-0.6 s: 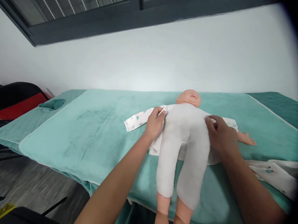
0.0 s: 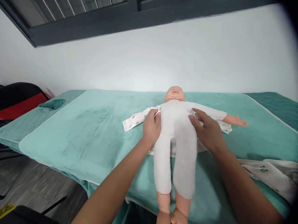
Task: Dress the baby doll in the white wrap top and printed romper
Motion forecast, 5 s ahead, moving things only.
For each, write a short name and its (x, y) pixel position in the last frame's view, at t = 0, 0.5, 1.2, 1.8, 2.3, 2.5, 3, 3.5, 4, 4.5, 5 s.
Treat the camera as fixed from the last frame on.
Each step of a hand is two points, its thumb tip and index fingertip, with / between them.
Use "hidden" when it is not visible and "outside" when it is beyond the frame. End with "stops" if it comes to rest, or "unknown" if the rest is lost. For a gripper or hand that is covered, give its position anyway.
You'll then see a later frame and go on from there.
baby doll: (175, 129) (174, 129) (169, 134) (167, 134) (166, 135) (167, 136) (167, 136) (167, 136) (165, 134) (173, 135) (169, 136)
white printed wrap top: (145, 118) (143, 118) (143, 117) (151, 121) (152, 123) (152, 123) (153, 126) (153, 125) (199, 132) stops
left hand: (159, 113)/(160, 114) (159, 109)/(162, 110) (170, 112)/(177, 111) (119, 121)/(123, 112) (133, 142)/(137, 133) (144, 147)/(145, 142) (148, 155)/(151, 155) (153, 153)/(154, 147) (161, 144)/(167, 142) (173, 119)/(170, 108) (192, 112)/(195, 105)
right hand: (190, 117)/(191, 109) (183, 115)/(191, 108) (176, 120)/(183, 110) (176, 120)/(184, 110) (176, 120)/(183, 110) (176, 120)/(182, 110) (176, 120)/(183, 110) (178, 118)/(178, 112) (209, 114)/(206, 115) (220, 106)/(219, 106) (211, 105)/(210, 102)

